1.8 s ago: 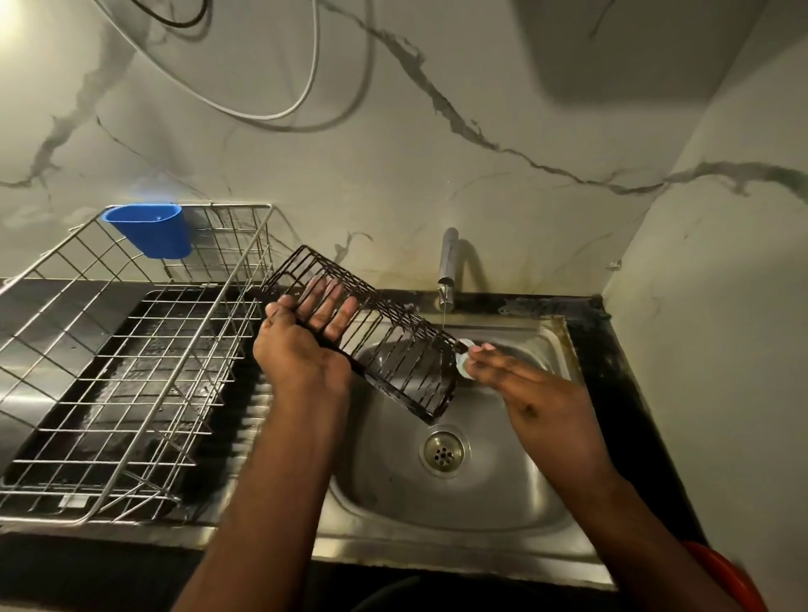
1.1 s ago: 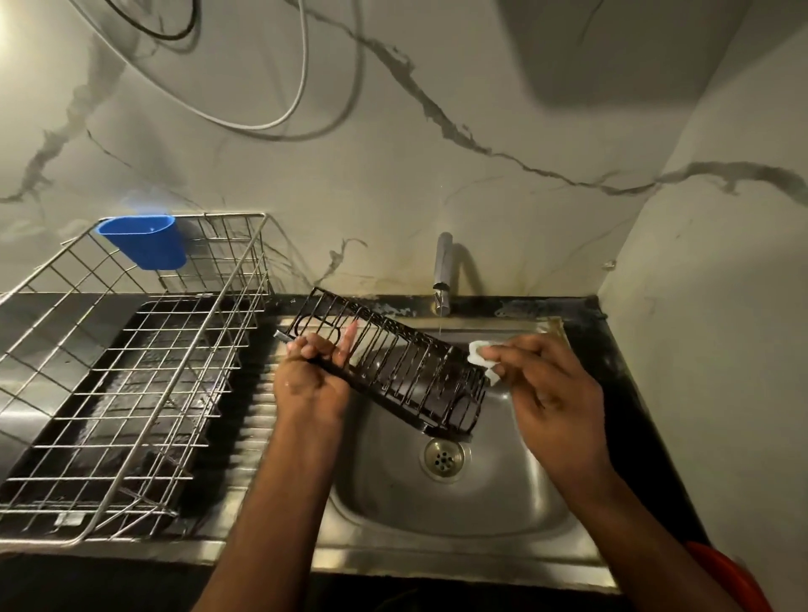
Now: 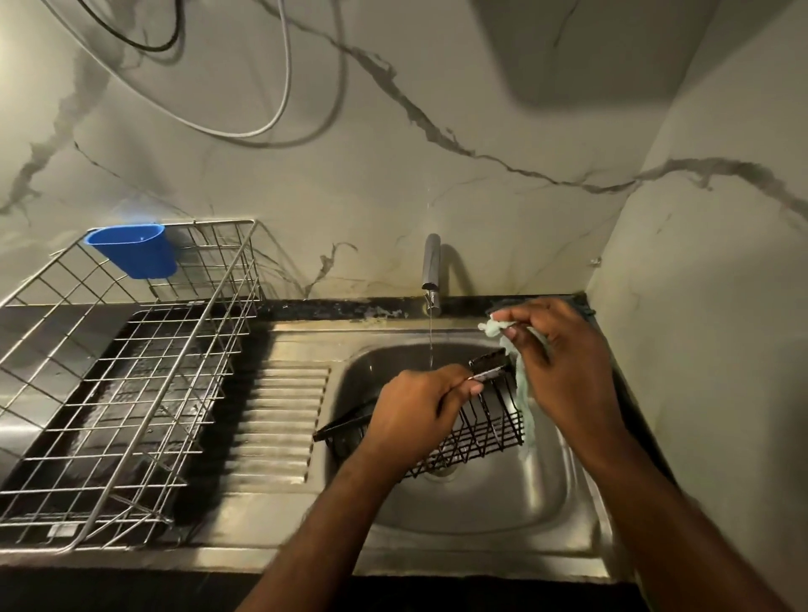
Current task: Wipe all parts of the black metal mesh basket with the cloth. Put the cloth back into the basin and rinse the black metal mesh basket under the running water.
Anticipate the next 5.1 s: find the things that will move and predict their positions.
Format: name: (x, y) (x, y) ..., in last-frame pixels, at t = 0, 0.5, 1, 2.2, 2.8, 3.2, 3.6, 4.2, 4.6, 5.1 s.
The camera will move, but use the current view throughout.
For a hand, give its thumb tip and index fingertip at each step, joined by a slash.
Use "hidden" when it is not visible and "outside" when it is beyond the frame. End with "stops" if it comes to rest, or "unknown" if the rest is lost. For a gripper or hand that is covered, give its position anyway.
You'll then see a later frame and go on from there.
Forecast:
black wire mesh basket: (427, 420) (420, 414) (399, 383) (560, 425) (579, 443) (516, 419) (442, 397) (441, 407) (474, 400) (464, 391)
small pale green cloth: (509, 344) (493, 373) (497, 387) (706, 507) (670, 576) stops
left hand: (478, 381)/(469, 388) (491, 388)/(473, 389) (477, 403)/(467, 398) (664, 459)/(638, 449) (684, 485)/(654, 474) (610, 450)/(581, 444) (526, 410)/(510, 408) (501, 451)/(493, 442) (451, 378)/(441, 380) (366, 394)/(367, 402)
right hand: (512, 327)/(497, 313) (486, 361)/(477, 364) (486, 391)/(493, 390) (729, 479)/(718, 456) (719, 523)/(714, 499) (638, 424)/(625, 415) (553, 366)/(544, 374) (509, 392)/(519, 343) (539, 378)/(543, 323) (545, 386)/(552, 340)

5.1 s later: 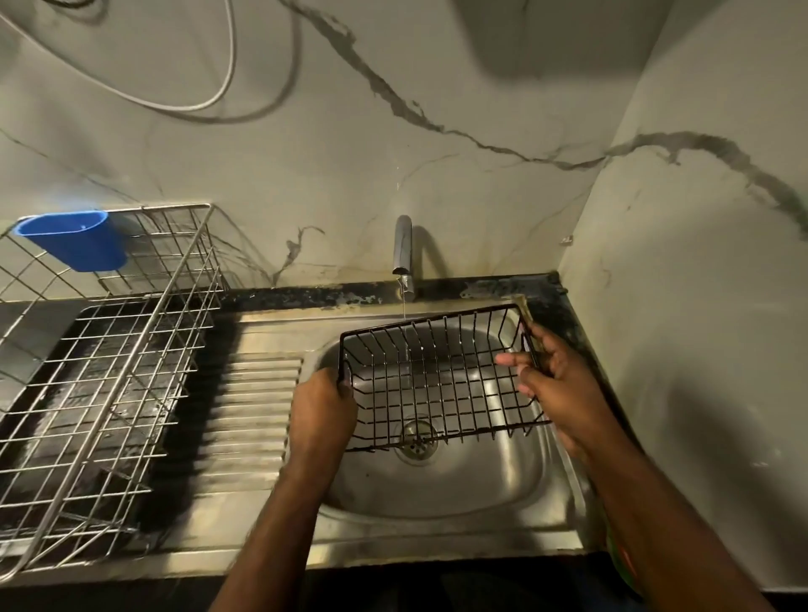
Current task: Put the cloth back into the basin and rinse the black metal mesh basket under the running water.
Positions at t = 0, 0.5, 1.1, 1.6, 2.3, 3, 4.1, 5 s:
black wire mesh basket: (439, 377) (452, 387) (444, 386) (446, 374) (466, 368) (464, 361) (465, 357) (455, 350)
left hand: (339, 385)/(340, 393) (355, 384)/(361, 388) (373, 356)/(367, 370) (368, 335)/(367, 357) (406, 318)/(408, 312) (398, 319)/(411, 308) (396, 318)/(409, 304) (386, 305)/(391, 298)
right hand: (520, 369)/(526, 322) (525, 353)/(529, 332) (505, 358)/(515, 377) (510, 344)/(512, 352) (536, 340)/(539, 361) (531, 320)/(536, 354) (529, 315)/(536, 345) (517, 309)/(524, 336)

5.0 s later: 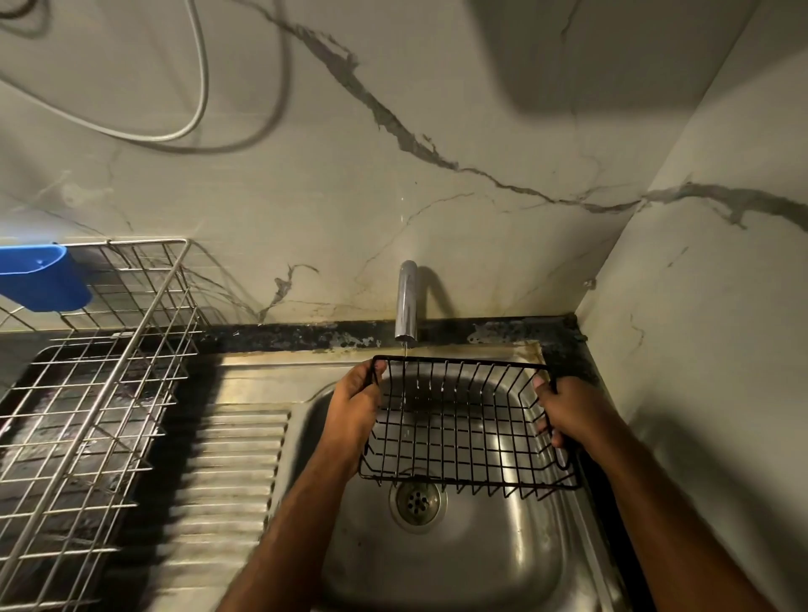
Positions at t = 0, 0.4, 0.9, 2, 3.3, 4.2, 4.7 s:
black wire mesh basket: (465, 425) (464, 424) (459, 425) (458, 415) (442, 410) (441, 411) (452, 412)
left hand: (385, 371)/(392, 360) (382, 378)/(390, 361) (374, 382)/(381, 362) (366, 387)/(371, 357) (344, 393)/(346, 355) (341, 394)/(345, 356) (355, 378)/(363, 359)
right hand: (537, 375)/(544, 407) (535, 374)/(543, 408) (529, 371)/(536, 406) (527, 379)/(531, 397) (513, 379)/(516, 371) (517, 377)/(520, 373) (531, 374)/(538, 354)

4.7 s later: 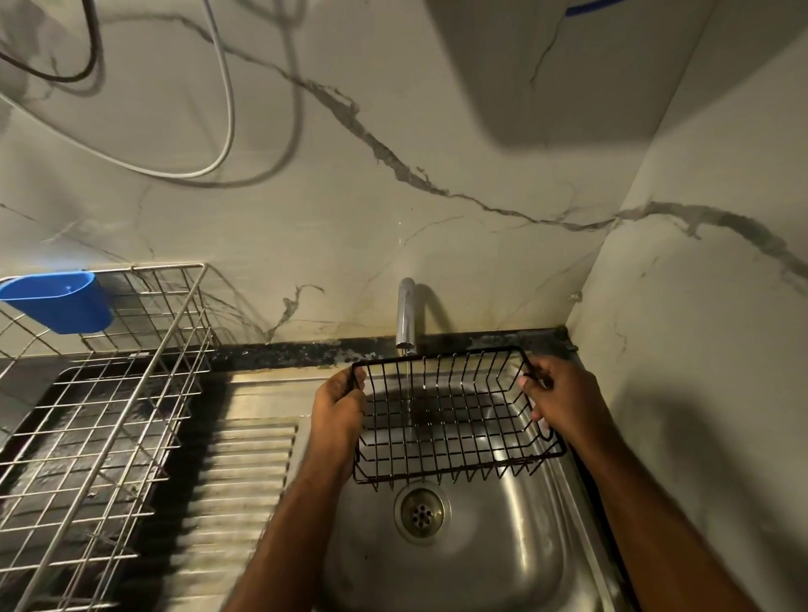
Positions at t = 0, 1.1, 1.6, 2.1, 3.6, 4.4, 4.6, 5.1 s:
black wire mesh basket: (451, 415) (442, 411) (435, 411) (432, 413) (415, 415) stops
left hand: (360, 385)/(367, 368) (354, 373)/(358, 363) (346, 377)/(354, 366) (344, 384)/(348, 368) (311, 389)/(314, 380) (315, 407)/(321, 399) (314, 403)/(319, 393) (316, 417)/(319, 407)
right hand: (523, 377)/(528, 360) (514, 376)/(520, 354) (507, 375)/(515, 352) (503, 377)/(511, 352) (489, 376)/(495, 356) (501, 378)/(499, 356) (500, 374)/(519, 355) (507, 403)/(534, 404)

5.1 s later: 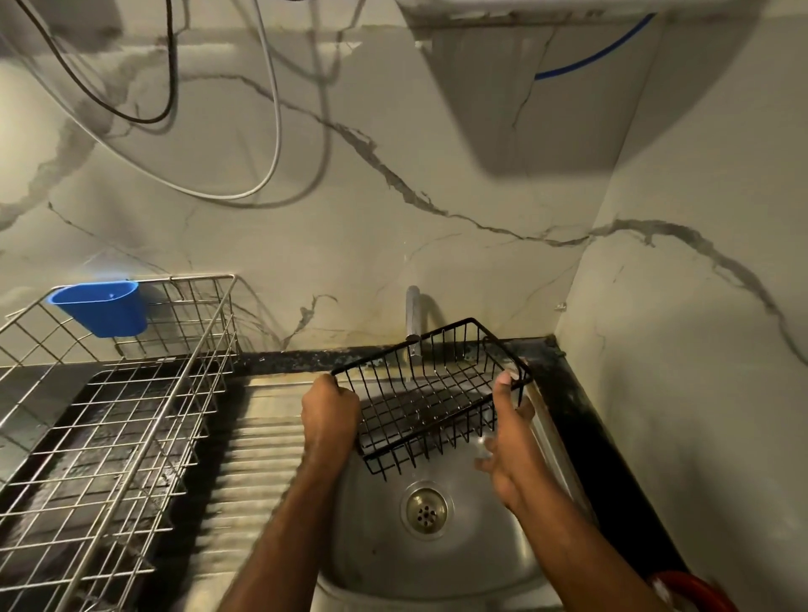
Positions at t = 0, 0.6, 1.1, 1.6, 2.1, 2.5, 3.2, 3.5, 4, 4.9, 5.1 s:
black wire mesh basket: (428, 397) (424, 410) (426, 405) (427, 400) (426, 403) (424, 401) (428, 400) (429, 414) (431, 415) (428, 406) (429, 405)
left hand: (337, 398)/(338, 392) (335, 402)/(335, 393) (347, 398)/(347, 397) (347, 395)/(347, 391) (346, 404)/(347, 402) (346, 405)/(345, 400) (351, 404)/(341, 394) (346, 397)/(335, 403) (344, 389)/(347, 402) (351, 407)/(341, 390) (350, 408)/(340, 392)
right hand: (502, 378)/(525, 387) (470, 397)/(495, 398) (482, 384)/(495, 391) (480, 379)/(510, 379) (474, 383)/(504, 379) (474, 379)/(499, 380) (479, 393)/(498, 384) (484, 394)/(490, 398) (488, 379)/(507, 378) (488, 367)/(507, 365) (490, 363)/(506, 363)

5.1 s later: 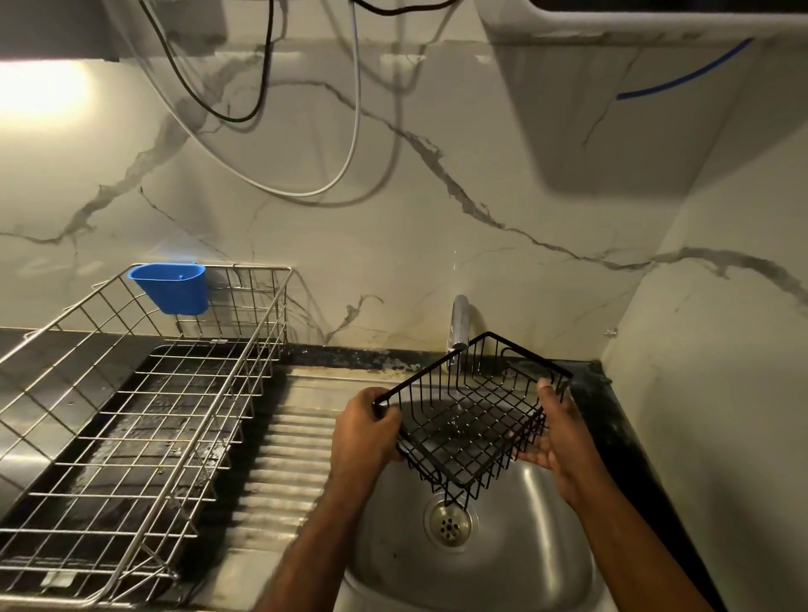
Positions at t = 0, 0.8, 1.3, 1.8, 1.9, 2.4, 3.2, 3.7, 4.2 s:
black wire mesh basket: (472, 415) (466, 428) (469, 435) (473, 442) (471, 443) (466, 448) (471, 452) (470, 447) (476, 438)
left hand: (395, 408)/(385, 391) (376, 391)/(387, 408) (378, 400)/(388, 419) (389, 397)/(396, 424) (386, 398)/(395, 424) (378, 397)/(390, 427) (379, 405)/(391, 437) (380, 402)/(392, 429) (385, 395)/(393, 415)
right hand: (541, 380)/(554, 383) (536, 384)/(534, 392) (538, 388)/(537, 393) (541, 395)/(538, 399) (539, 395)/(534, 402) (533, 394)/(529, 403) (539, 403)/(534, 411) (539, 402)/(534, 407) (543, 396)/(546, 389)

